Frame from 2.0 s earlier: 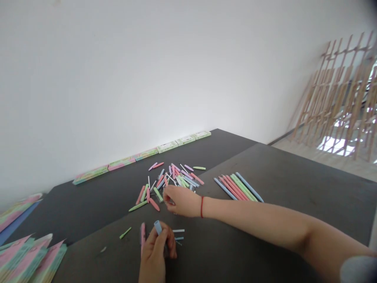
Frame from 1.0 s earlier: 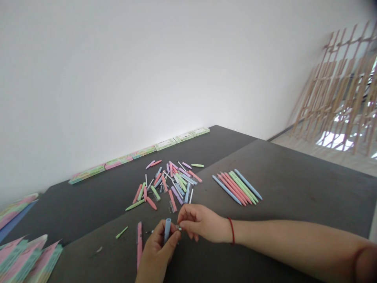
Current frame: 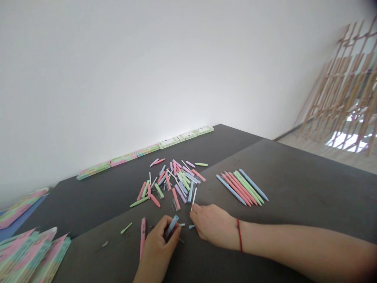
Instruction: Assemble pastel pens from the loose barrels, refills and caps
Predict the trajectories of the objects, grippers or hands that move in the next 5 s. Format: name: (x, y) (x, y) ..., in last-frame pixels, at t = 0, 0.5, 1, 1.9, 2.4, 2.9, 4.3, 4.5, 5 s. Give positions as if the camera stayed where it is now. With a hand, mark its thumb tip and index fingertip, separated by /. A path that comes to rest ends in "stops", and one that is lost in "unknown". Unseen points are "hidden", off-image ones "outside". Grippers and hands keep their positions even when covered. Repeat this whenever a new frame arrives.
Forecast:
blue upper pen barrel with clip: (171, 226) (176, 234) (171, 231) (171, 233) (170, 232) (171, 233) (172, 234) stops
small blue pen plunger: (191, 226) (189, 218) (187, 220) (187, 221) (186, 220) (187, 222) (185, 227) (183, 227) (183, 229)
left hand: (179, 230)/(177, 234) (177, 233)/(179, 235) (177, 230)/(180, 233) (179, 230)/(181, 239) (179, 229)/(181, 237) (178, 230)/(181, 237) (181, 231)/(184, 238) stops
right hand: (197, 227)/(195, 222) (196, 224)/(195, 222) (193, 231)/(190, 225) (191, 230)/(187, 231) (188, 220)/(181, 222) (191, 223)/(177, 214) (190, 235)/(174, 216) (189, 229)/(181, 221) (187, 229)/(188, 228)

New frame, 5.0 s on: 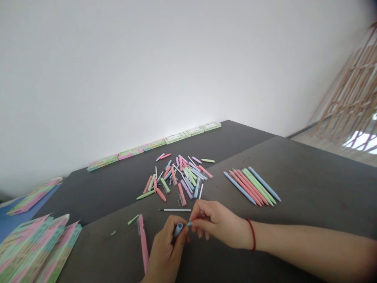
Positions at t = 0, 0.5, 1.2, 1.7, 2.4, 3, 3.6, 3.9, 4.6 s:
blue upper pen barrel with clip: (178, 230) (177, 227) (179, 229) (184, 234) (173, 217) (180, 224) (183, 222) (165, 223) (165, 223)
small blue pen plunger: (189, 224) (190, 222) (194, 203) (190, 229) hidden hidden hidden hidden hidden
white pen refill: (201, 192) (201, 192) (201, 192) (201, 192) (201, 192) (201, 192) (201, 192) (201, 192) (204, 208)
left hand: (187, 227)/(188, 235) (188, 223)/(188, 236) (186, 225)/(185, 225) (192, 231)/(192, 233) (176, 219)/(180, 226) (176, 225)/(182, 224) (176, 226)/(185, 223) (182, 234)/(194, 225) (180, 233)/(187, 235)
right hand: (193, 224)/(194, 224) (192, 227)/(188, 223) (197, 205)/(196, 204) (193, 231)/(189, 230) (196, 213)/(192, 213) (196, 217)/(193, 216) (196, 191)/(193, 192) (203, 189)/(201, 191) (204, 211)/(203, 209)

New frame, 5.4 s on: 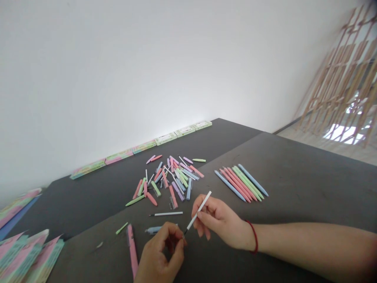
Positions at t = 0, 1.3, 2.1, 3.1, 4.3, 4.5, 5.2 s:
white pen refill: (198, 211) (197, 213) (186, 202) (188, 176) (173, 196) (183, 181) (186, 184)
blue tapered lower pen barrel: hidden hidden hidden hidden (157, 201) (169, 208) (186, 216)
small metal spring: (183, 235) (181, 234) (174, 217) hidden hidden hidden hidden
left hand: (180, 240)/(182, 244) (179, 238)/(180, 242) (174, 219)/(170, 225) (176, 185)/(182, 187) (160, 200)/(163, 196) (172, 206)/(174, 202) (189, 219)/(192, 208)
right hand: (195, 214)/(194, 216) (192, 217)/(193, 217) (174, 219)/(175, 218) (193, 190)/(188, 191) (192, 203)/(188, 208) (190, 196)/(187, 200) (188, 203)/(186, 208)

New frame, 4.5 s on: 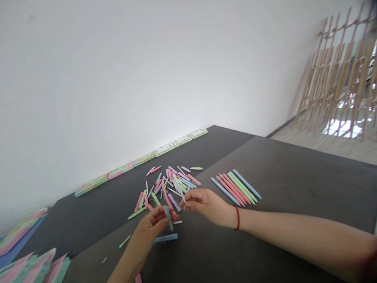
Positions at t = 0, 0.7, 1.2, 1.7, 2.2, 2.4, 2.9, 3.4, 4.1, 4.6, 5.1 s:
blue upper pen barrel with clip: (166, 238) (166, 238) (166, 238) (166, 238) (166, 238) (166, 238) (166, 238) (166, 238) (156, 227) (160, 230) (171, 225)
white pen refill: (180, 191) (182, 194) (190, 198) (182, 203) (181, 205) (172, 207) (165, 210) (165, 212) (170, 218) hidden hidden
blue tapered lower pen barrel: (168, 219) (186, 225) (186, 227) (183, 224) (185, 228) (184, 224) (179, 217) (180, 214) (186, 213) stops
left hand: (171, 216)/(174, 212) (188, 228)/(191, 217) (190, 227)/(192, 224) (187, 218)/(189, 217) (187, 219)/(190, 221) (186, 218)/(185, 218) (179, 214)/(177, 216) (172, 213)/(171, 214) (157, 230)/(158, 230) (164, 231)/(165, 231) (173, 228)/(175, 228)
right hand: (187, 205)/(184, 209) (185, 212)/(184, 217) (187, 203)/(181, 208) (187, 205)/(178, 200) (186, 210)/(179, 197) (184, 218)/(179, 202) (186, 223)/(184, 219) (184, 217)/(183, 216) (192, 215)/(189, 213) (192, 217)/(189, 216) (189, 216)/(188, 215)

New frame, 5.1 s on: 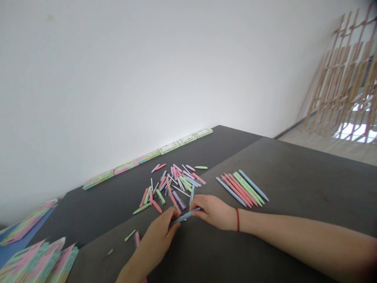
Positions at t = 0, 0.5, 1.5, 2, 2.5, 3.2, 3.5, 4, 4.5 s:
blue upper pen barrel with clip: (176, 221) (177, 218) (176, 219) (176, 219) (177, 219) (177, 218) (178, 219) (157, 218) (154, 223)
blue tapered lower pen barrel: (190, 213) (189, 213) (191, 211) (188, 214) (189, 214) (191, 212) (189, 216) (182, 229) (178, 235)
left hand: (177, 225)/(179, 225) (177, 220)/(178, 224) (177, 220)/(177, 222) (177, 220)/(177, 223) (177, 220)/(177, 223) (176, 221)/(177, 224) (178, 221)/(177, 223) (150, 204)/(156, 208) (149, 211)/(150, 218)
right hand: (193, 214)/(192, 213) (193, 214)/(191, 213) (192, 214)/(193, 211) (191, 212)/(195, 218) (190, 213)/(193, 217) (191, 217)/(191, 215) (191, 218)/(194, 222) (185, 227)/(184, 241) (185, 229)/(184, 244)

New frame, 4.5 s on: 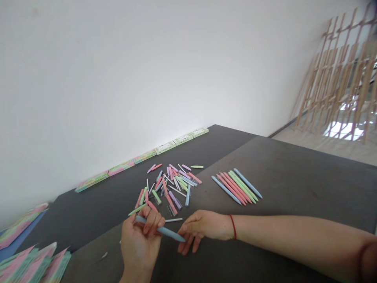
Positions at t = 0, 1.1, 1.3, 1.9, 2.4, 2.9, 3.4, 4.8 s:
blue upper pen barrel with clip: (148, 224) (180, 238) (197, 252) (202, 207) (211, 198) (218, 189) stops
blue tapered lower pen barrel: (173, 235) (197, 269) (210, 280) hidden hidden (233, 204) stops
coral pink upper pen barrel: (171, 204) (171, 204) (171, 204) (171, 204) (171, 204) (168, 200) (166, 208) (131, 202)
left hand: (144, 212)/(144, 219) (169, 210)/(170, 211) (169, 212)/(167, 211) (141, 207)/(141, 206) (157, 210)/(156, 210) (157, 209)/(159, 217) (158, 209)/(162, 216) (145, 199)/(148, 203)
right hand: (180, 228)/(179, 244) (185, 235)/(193, 235) (185, 239)/(193, 234) (211, 214)/(206, 209) (215, 184)/(212, 186) (173, 206)/(175, 202) (175, 212)/(178, 210) (181, 219)/(178, 214)

